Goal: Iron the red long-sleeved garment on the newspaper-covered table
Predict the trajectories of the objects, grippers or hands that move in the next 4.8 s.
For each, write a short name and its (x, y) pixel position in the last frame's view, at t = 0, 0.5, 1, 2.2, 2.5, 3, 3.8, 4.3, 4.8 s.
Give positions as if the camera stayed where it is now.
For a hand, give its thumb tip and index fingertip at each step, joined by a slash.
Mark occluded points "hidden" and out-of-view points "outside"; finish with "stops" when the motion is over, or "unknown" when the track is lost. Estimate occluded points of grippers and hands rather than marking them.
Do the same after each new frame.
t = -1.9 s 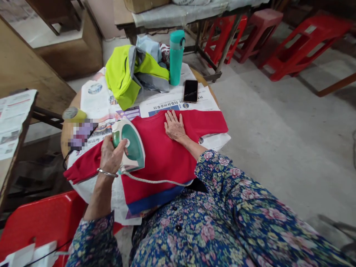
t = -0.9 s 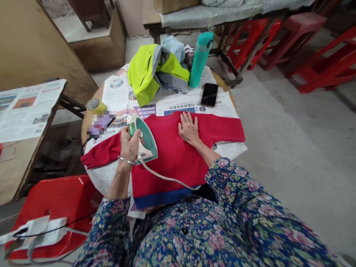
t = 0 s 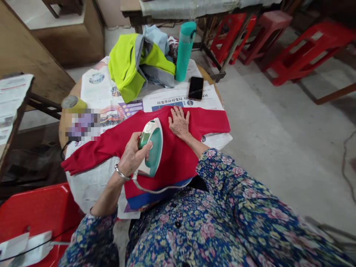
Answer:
white and teal clothes iron: (150, 148) (159, 177) (159, 157) (160, 181) (160, 187) (128, 177) (152, 145) (160, 127) hidden
left hand: (155, 143)/(147, 139) (159, 182)/(157, 172) (162, 159)/(159, 149) unknown
right hand: (169, 119)/(168, 109) (169, 118)/(166, 109) (170, 120)/(165, 112) (169, 120)/(165, 111) (170, 119)/(165, 111) (170, 120)/(166, 111) (183, 114)/(178, 105) stops

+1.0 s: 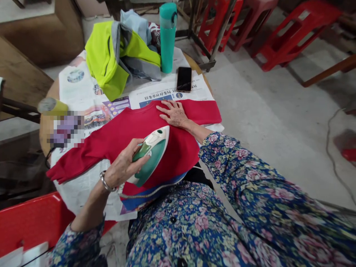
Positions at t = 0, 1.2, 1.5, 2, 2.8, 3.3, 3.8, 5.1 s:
white and teal clothes iron: (149, 156) (153, 181) (154, 186) (120, 181) (142, 145) (148, 125) hidden (126, 162)
right hand: (160, 116)/(154, 108) (160, 115)/(154, 107) (160, 115)/(155, 107) (160, 115)/(155, 107) (173, 109)/(167, 100) stops

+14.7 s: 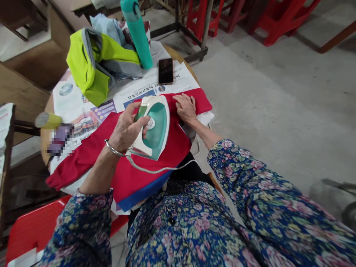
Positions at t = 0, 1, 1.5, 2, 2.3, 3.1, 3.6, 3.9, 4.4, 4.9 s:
white and teal clothes iron: (150, 127) (128, 124) (113, 169) (151, 155) (153, 139) (154, 121) (155, 159) (131, 172) (115, 149) (133, 127)
left hand: (152, 119)/(148, 107) (130, 111)/(118, 107) (112, 163)/(101, 155) (154, 151)/(150, 137) (154, 132)/(150, 119) (158, 113)/(151, 102) (155, 157)/(153, 141) (129, 173)/(126, 156) (118, 146)/(107, 134) (130, 126)/(130, 110)

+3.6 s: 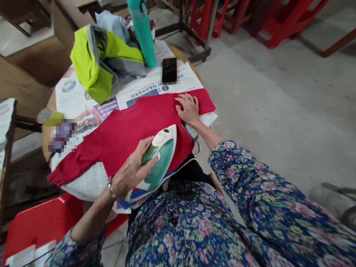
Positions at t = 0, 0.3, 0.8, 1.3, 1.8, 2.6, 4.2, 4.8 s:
white and teal clothes iron: (157, 157) (133, 170) (117, 146) (135, 125) (120, 128) (120, 182) (110, 155) (101, 154)
left hand: (158, 156)/(156, 140) (131, 171)/(128, 154) (120, 143)/(109, 131) (133, 124)/(133, 108) (122, 122)/(111, 112) (119, 187)/(111, 168) (107, 149)/(97, 140) unknown

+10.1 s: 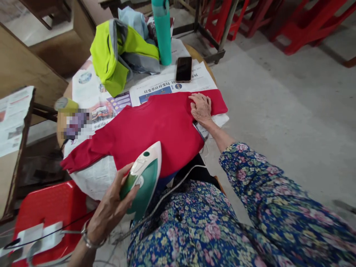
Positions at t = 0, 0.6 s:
white and teal clothes iron: (142, 180) (120, 155)
left hand: (139, 184)/(134, 167) (123, 146)/(108, 140)

